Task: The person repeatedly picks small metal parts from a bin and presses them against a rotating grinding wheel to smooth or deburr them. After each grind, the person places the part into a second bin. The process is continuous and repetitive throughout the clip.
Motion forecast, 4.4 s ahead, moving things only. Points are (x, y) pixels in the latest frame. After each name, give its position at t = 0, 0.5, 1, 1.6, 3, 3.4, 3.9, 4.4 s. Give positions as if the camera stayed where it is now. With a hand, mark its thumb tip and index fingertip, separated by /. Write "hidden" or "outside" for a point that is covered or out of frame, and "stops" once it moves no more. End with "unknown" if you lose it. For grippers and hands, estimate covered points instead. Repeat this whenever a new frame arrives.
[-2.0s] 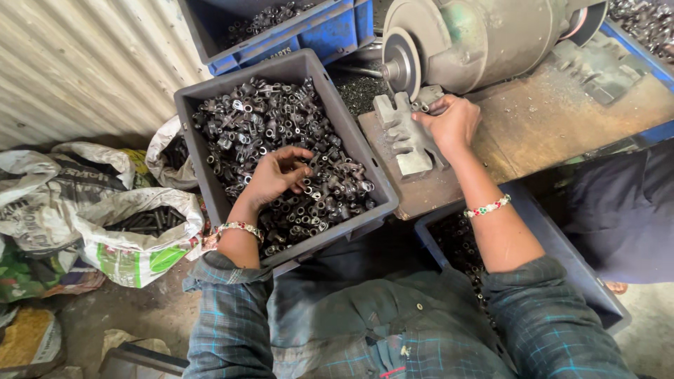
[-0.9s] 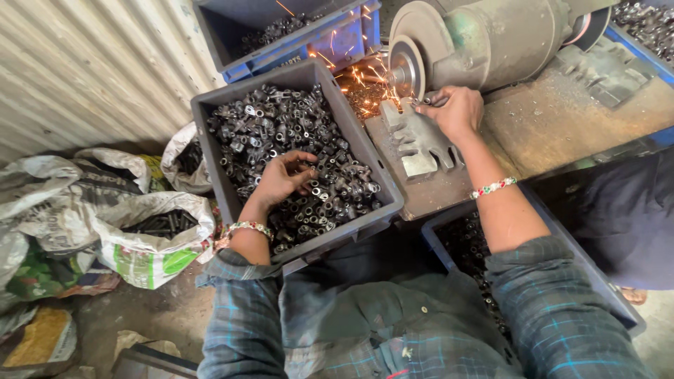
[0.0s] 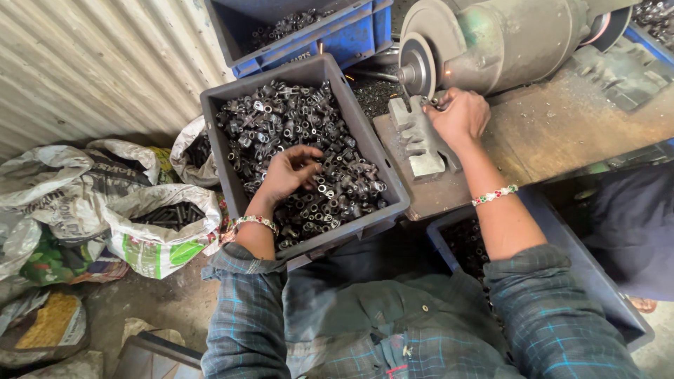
small dark metal part with ring ends: (434, 103) (402, 162) hidden hidden hidden hidden hidden hidden
small dark metal part with ring ends: hidden hidden hidden (323, 152) (439, 98) (439, 97) (432, 114) (436, 101)
left hand: (316, 166)/(319, 156) (280, 161)/(254, 144) (283, 168)/(264, 159) (312, 153)/(320, 153) (315, 156)/(317, 142) stops
right hand: (426, 109)/(443, 106) (398, 185)/(405, 168) (319, 132)/(318, 113) (312, 163)/(315, 144) (428, 106)/(445, 99) (426, 104)/(443, 98) (441, 121)/(439, 114) (428, 107)/(444, 105)

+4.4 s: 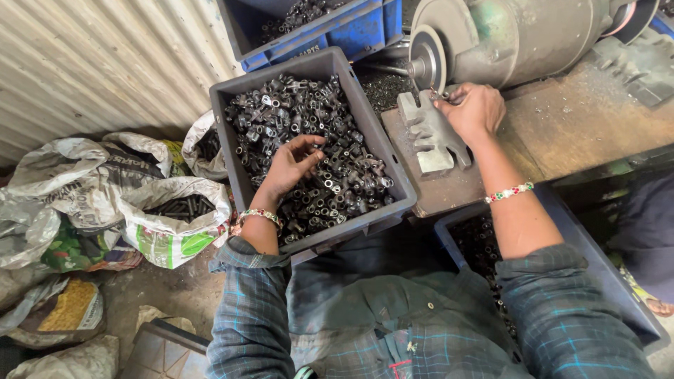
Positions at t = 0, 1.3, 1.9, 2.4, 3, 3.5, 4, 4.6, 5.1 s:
small dark metal part with ring ends: (444, 98) (443, 126) (442, 105) (318, 18) hidden hidden hidden hidden hidden
small dark metal part with ring ends: hidden hidden hidden hidden (393, 145) (453, 114) (446, 98) (451, 98) (444, 126)
left hand: (322, 157)/(324, 143) (304, 170)/(297, 164) (304, 168)/(298, 162) (303, 141)/(296, 145) (306, 150)/(311, 140) (311, 149)/(315, 143) (312, 147)/(316, 140) (313, 150)/(317, 143) (310, 163)/(306, 159)
right hand: (437, 104)/(453, 102) (444, 133)/(455, 129) (436, 110)/(451, 108) (340, 45)/(359, 15) (379, 158)/(383, 141) (443, 123)/(459, 119) (438, 103)/(454, 98) (440, 107)/(457, 100) (454, 132)/(452, 132)

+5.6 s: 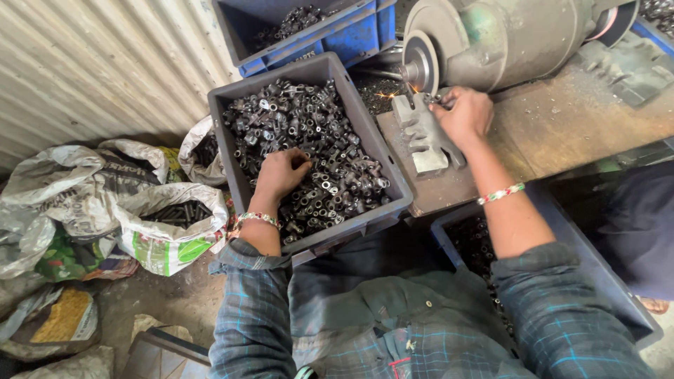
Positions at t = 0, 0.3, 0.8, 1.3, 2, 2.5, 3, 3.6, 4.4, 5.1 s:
small dark metal part with ring ends: (439, 101) (439, 106) (454, 141) (395, 177) hidden hidden hidden hidden hidden hidden
small dark metal part with ring ends: hidden hidden hidden hidden (309, 147) (458, 128) (439, 121) (439, 97) (438, 105) (439, 98)
left hand: (308, 164)/(305, 158) (312, 170)/(308, 164) (305, 188)/(297, 175) (308, 162)/(291, 162) (289, 138)/(302, 129) (286, 132)/(305, 126) (287, 130)/(305, 126) (283, 127)/(303, 124) (279, 132)/(299, 127) (288, 131)/(305, 129)
right hand: (432, 106)/(445, 104) (428, 109)/(443, 111) (460, 144)/(460, 146) (398, 182)/(402, 170) (305, 165)/(305, 140) (455, 132)/(463, 123) (435, 130)/(446, 117) (430, 104)/(446, 100) (433, 111)/(445, 102) (430, 103)/(446, 99)

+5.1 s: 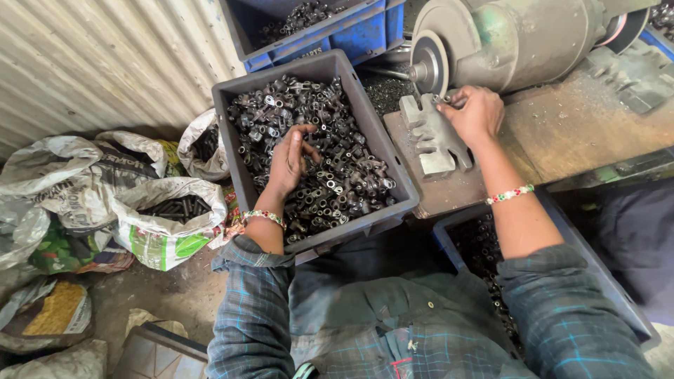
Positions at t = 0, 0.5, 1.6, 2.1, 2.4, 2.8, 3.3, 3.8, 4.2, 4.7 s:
small dark metal part with ring ends: (449, 101) (448, 114) (455, 108) (448, 105) (442, 107) (335, 33) hidden hidden hidden hidden
small dark metal part with ring ends: hidden hidden hidden hidden hidden hidden (347, 147) (472, 116) (463, 123) (451, 111)
left hand: (296, 130)/(313, 128) (297, 156)/(274, 140) (282, 149)/(269, 148) (284, 153)/(273, 151) (281, 151)/(271, 149) (293, 132)/(287, 135) (322, 141)/(324, 148) (326, 148)/(325, 149) stops
right hand: (440, 106)/(455, 102) (444, 121)/(458, 118) (445, 114)/(459, 108) (438, 108)/(455, 109) (428, 113)/(447, 114) (353, 62)/(367, 33) (349, 162)/(347, 142) (455, 129)/(457, 113) (452, 131)/(468, 118) (445, 117)/(460, 110)

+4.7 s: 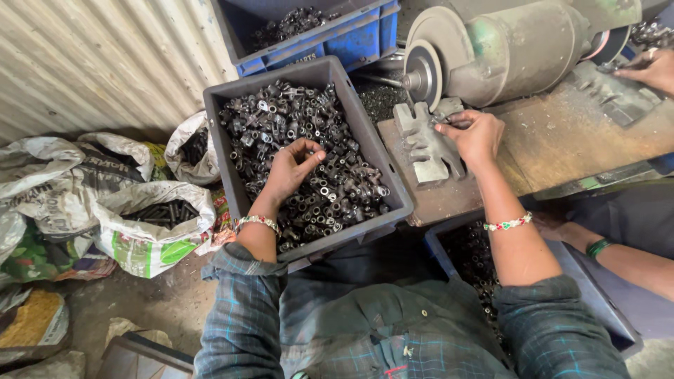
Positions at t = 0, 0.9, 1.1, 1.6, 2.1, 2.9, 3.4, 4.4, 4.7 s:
small dark metal part with ring ends: (444, 121) (444, 107) (447, 107) (438, 126) (442, 135) (448, 115) (437, 152) hidden hidden
left hand: (323, 155)/(319, 153) (321, 157)/(318, 156) (321, 156)/(318, 154) (319, 160)/(316, 158) (322, 160)/(318, 158) (323, 158)/(317, 158) (310, 178)/(297, 175) (309, 152)/(309, 149) (327, 172)/(329, 168)
right hand: (439, 127)/(453, 121) (436, 115)/(449, 105) (434, 115)/(450, 109) (432, 129)/(448, 127) (444, 141)/(450, 134) (441, 120)/(457, 119) (446, 157)/(449, 160) (345, 173)/(346, 152) (335, 191)/(340, 172)

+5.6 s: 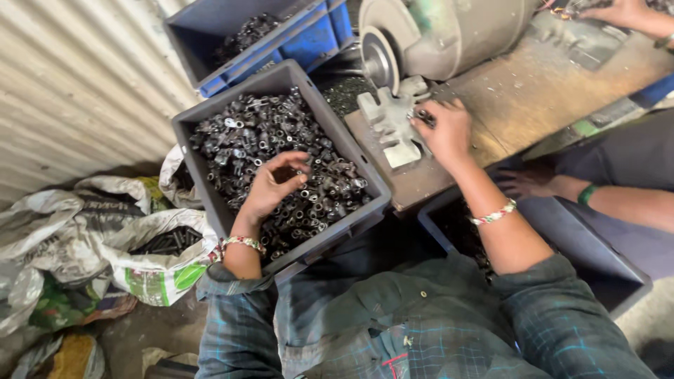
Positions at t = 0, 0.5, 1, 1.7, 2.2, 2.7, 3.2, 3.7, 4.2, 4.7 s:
small dark metal part with ring ends: (423, 116) (420, 100) (409, 85) (405, 87) (415, 113) (410, 88) (410, 86) (386, 170) hidden hidden
left hand: (305, 179)/(306, 157) (308, 176)/(309, 154) (307, 174)/(307, 153) (307, 174)/(306, 155) (309, 176)/(310, 158) (311, 176)/(313, 158) (310, 172)/(311, 157) (263, 155)/(239, 141) (238, 158)/(238, 154) (290, 168)/(291, 162)
right hand: (410, 120)/(418, 109) (409, 108)/(421, 98) (400, 94)/(415, 86) (396, 95)/(414, 89) (415, 114)/(416, 114) (405, 96)/(417, 86) (401, 94)/(418, 87) (388, 187)/(385, 170) (326, 138)/(321, 114) (326, 163)/(320, 150)

